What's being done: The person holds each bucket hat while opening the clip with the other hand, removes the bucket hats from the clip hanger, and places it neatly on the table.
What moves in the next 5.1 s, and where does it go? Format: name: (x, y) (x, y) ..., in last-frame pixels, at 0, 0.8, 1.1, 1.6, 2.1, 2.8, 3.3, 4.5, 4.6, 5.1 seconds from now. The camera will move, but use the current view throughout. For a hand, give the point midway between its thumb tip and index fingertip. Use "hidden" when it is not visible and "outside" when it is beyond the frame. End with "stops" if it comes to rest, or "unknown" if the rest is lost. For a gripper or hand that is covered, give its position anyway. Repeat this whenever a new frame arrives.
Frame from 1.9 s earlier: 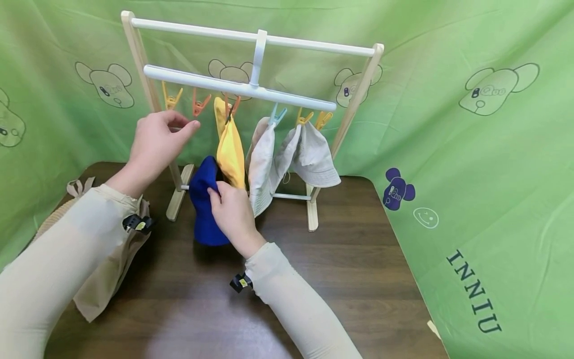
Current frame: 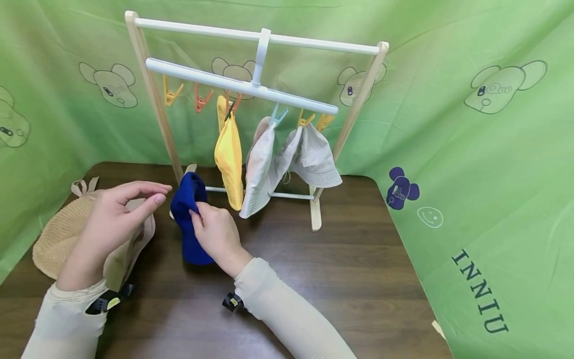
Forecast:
blue bucket hat: (189, 217) (185, 217) (182, 218) (177, 218) (173, 219) (170, 221) stops
left hand: (180, 195) (182, 202) (176, 201) (170, 202) (169, 203) (162, 203) stops
right hand: (208, 214) (190, 221) (183, 224) (173, 237) (163, 247) (158, 251) (159, 253) (162, 257) (163, 254) (163, 249)

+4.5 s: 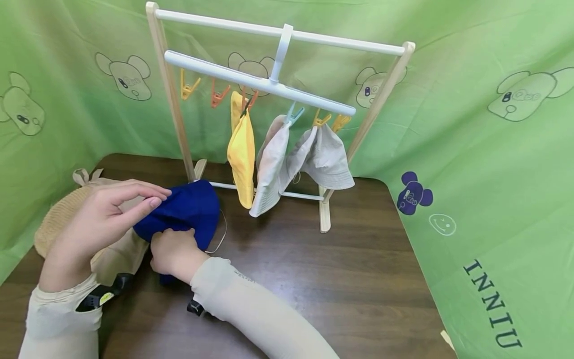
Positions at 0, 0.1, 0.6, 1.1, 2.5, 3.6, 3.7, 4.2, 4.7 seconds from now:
blue bucket hat: (181, 218) (181, 219) (180, 220) (180, 220) (188, 232) stops
left hand: (176, 201) (175, 200) (175, 202) (179, 202) (185, 205) (217, 204) (220, 201) (235, 165) (250, 130)
right hand: (171, 252) (171, 249) (171, 244) (170, 252) (239, 207) (262, 188) (262, 188) (270, 187) (274, 186)

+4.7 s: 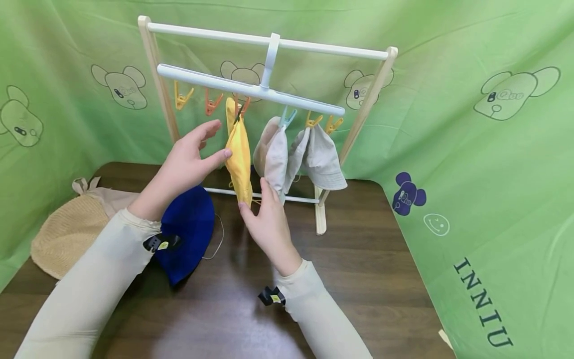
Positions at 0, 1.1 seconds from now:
left hand: (241, 136) (260, 109)

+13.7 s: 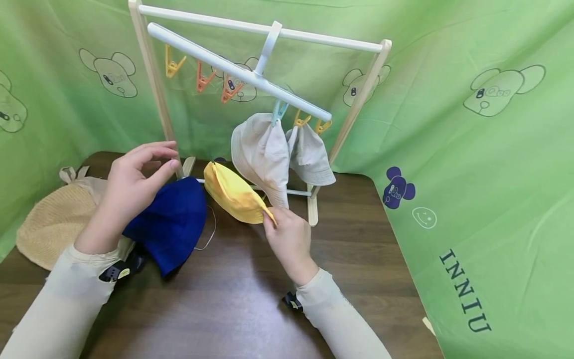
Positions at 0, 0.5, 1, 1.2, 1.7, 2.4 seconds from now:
yellow bucket hat: (235, 193) (229, 197) (221, 200) (214, 202) (205, 204) (198, 207)
left hand: (194, 160) (190, 173) (188, 175) (189, 177) (185, 179) (174, 173)
right hand: (280, 212) (272, 219) (264, 222) (260, 226) (257, 230) (250, 238)

